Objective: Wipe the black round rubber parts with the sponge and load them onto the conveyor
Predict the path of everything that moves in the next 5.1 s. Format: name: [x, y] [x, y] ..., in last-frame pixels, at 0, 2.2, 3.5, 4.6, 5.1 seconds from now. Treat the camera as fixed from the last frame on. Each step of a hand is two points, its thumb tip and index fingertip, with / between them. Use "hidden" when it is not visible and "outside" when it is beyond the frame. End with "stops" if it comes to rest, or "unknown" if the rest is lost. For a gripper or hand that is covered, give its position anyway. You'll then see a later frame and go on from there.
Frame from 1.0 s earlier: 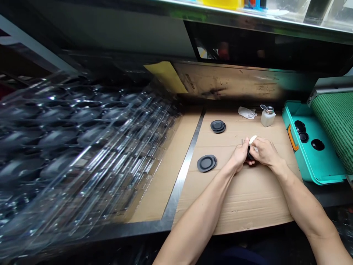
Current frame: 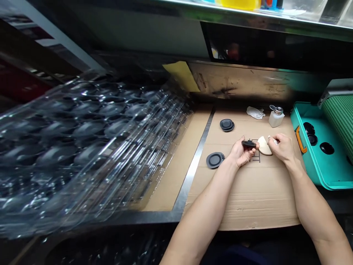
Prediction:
black round rubber part: hidden [314, 119] [244, 147] stops
cream half-round sponge: [264, 146] [261, 148] [249, 142] [249, 146] [249, 142]
white cloth-wrapped tool: [273, 139] [281, 146] stops
left hand: [244, 137]/[257, 142] [320, 113]/[313, 109] [246, 136]/[254, 137] stops
right hand: [270, 138]/[271, 143] [257, 148]/[259, 143] [249, 147]/[247, 138] [252, 147]/[249, 146] [250, 147]/[248, 146]

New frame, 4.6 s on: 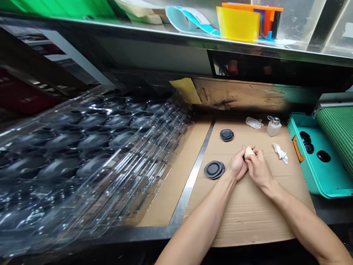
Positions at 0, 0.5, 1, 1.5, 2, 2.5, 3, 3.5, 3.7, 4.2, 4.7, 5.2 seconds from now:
black round rubber part: [245, 156] [245, 153] [244, 148] [247, 150] [251, 158] [253, 159] [248, 156] [251, 156] [255, 161] [223, 136] [230, 171] [230, 178]
cream half-round sponge: [249, 153] [249, 149] [253, 154] [262, 165] stops
white cloth-wrapped tool: [280, 152] [280, 152] [280, 152] [268, 145] [255, 151] [255, 150] [267, 145] [257, 150] [258, 151] [270, 152] [280, 152] [280, 152]
left hand: [247, 144]/[255, 145] [246, 144]/[254, 143] [239, 140]/[245, 139] [243, 144]/[251, 143] [249, 144]/[256, 159] [250, 146]/[254, 161] [244, 146]/[256, 153] [246, 144]/[258, 153] [250, 145]/[260, 156] [227, 126]/[231, 131] [239, 151]/[238, 162] [243, 158]/[247, 165]
right hand: [252, 154]/[249, 154] [250, 154]/[248, 154] [255, 157]/[253, 158] [268, 146]/[266, 146] [256, 153]/[256, 155] [257, 154]/[257, 156] [266, 144]/[264, 145] [257, 152]/[255, 153] [256, 152]/[254, 154] [268, 147]/[268, 142] [256, 156]/[258, 155] [257, 156]/[259, 155]

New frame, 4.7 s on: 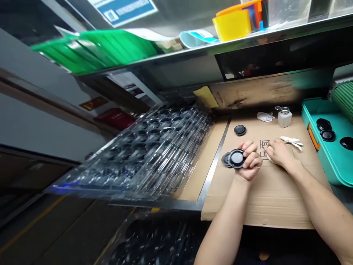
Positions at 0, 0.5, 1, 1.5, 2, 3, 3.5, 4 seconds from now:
black round rubber part: [237, 158] [236, 164] [229, 160] [234, 156] hidden hidden hidden hidden
stack of black round rubber parts: [240, 130] [240, 130] [240, 130] [240, 130] [240, 131] [260, 195] hidden hidden
left hand: [244, 140]/[244, 150] [247, 146]/[251, 152] [240, 143]/[243, 150] [245, 140]/[248, 149] [238, 119]/[235, 130] [262, 186]/[266, 162] outside [261, 217]/[264, 220]
right hand: [266, 148]/[269, 147] [267, 147]/[270, 147] [266, 147]/[269, 147] [266, 147]/[269, 148] [266, 148]/[269, 149] outside outside outside

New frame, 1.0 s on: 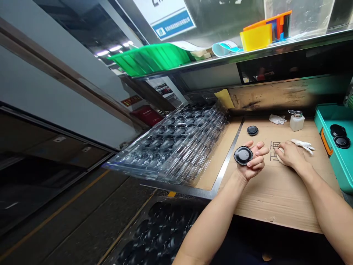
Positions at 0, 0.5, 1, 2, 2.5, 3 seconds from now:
stack of black round rubber parts: [253, 130] [253, 130] [252, 132] [269, 190] hidden hidden
left hand: [254, 142]/[256, 148] [258, 139]/[260, 147] [251, 121]/[248, 130] [272, 181]/[277, 161] outside [267, 218]/[269, 222]
right hand: [276, 149]/[280, 149] [276, 149]/[280, 150] [276, 150]/[279, 150] outside outside outside

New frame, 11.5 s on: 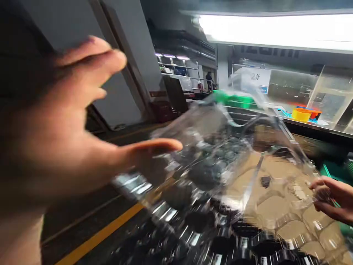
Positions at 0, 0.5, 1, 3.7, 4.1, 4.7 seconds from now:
black round rubber part: hidden hidden hidden outside [332, 171] [287, 177]
cream half-round sponge: [298, 191] [298, 191] [298, 191] hidden hidden [292, 173]
clear plastic tray: [232, 184] [194, 165] [214, 150] hidden hidden hidden
right hand: [318, 208]/[310, 191] [282, 155]/[282, 143] [235, 170]/[231, 155] unknown

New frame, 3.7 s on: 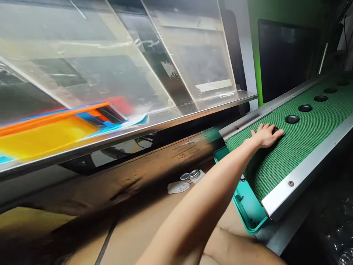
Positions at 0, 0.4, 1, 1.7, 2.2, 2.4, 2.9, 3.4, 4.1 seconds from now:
black round rubber part: [273, 130] [186, 196] [165, 238] [163, 237] [166, 237] [170, 235] [170, 233] [172, 232] [175, 231]
cream half-round sponge: hidden hidden outside [137, 243] outside [151, 247] [150, 236] [159, 228] [172, 221]
left hand: [281, 132]/[274, 127] [199, 181]/[188, 190] [153, 233]/[171, 219] [155, 230]/[164, 223] [157, 230]/[171, 219] [160, 229]/[172, 222] [162, 228]/[171, 222] [163, 229]/[171, 223] [166, 229]/[175, 221]

